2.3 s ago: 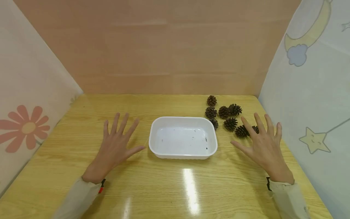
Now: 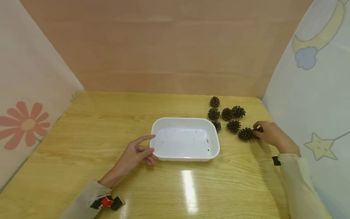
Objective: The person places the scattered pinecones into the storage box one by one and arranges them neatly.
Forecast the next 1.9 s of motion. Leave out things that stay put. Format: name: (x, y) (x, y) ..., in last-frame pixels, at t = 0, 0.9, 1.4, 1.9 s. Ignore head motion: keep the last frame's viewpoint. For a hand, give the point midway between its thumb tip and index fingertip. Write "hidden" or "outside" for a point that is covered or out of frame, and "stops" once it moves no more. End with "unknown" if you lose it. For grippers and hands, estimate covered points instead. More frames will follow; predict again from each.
brown pinecone: (258, 132) (258, 124) (248, 121) (232, 121)
right hand: (258, 131) (258, 122) (247, 119) (232, 120)

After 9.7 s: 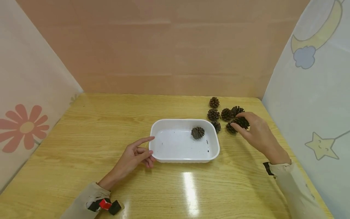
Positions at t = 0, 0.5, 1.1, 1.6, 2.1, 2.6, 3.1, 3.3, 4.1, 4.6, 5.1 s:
brown pinecone: (241, 123) (231, 124) (217, 130) (209, 137) (204, 143) (203, 145) (203, 147) stops
right hand: (238, 121) (228, 123) (214, 131) (206, 139) (202, 145) (201, 147) (201, 148) (201, 149) (203, 145) (218, 129) (219, 126)

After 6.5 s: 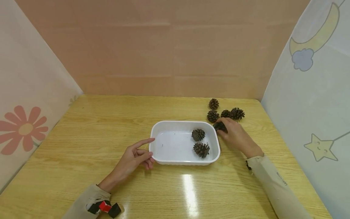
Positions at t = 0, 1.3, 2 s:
brown pinecone: (220, 127) (218, 122) (210, 121)
right hand: (221, 126) (219, 122) (211, 121)

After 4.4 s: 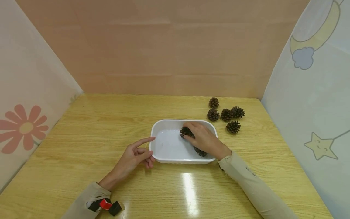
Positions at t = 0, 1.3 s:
right hand: (185, 132) (192, 131)

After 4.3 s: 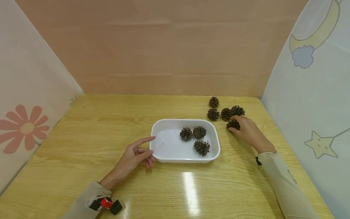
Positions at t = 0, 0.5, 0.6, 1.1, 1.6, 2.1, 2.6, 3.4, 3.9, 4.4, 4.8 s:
brown pinecone: (234, 125) (233, 125) (233, 125) (231, 125) (230, 125) (227, 123) (222, 124) (210, 128) (200, 134) (192, 138) (185, 139)
right hand: (234, 125) (234, 125) (234, 125) (233, 125) (231, 125) (228, 122) (223, 124) (211, 130) (202, 137) (193, 141) (187, 142)

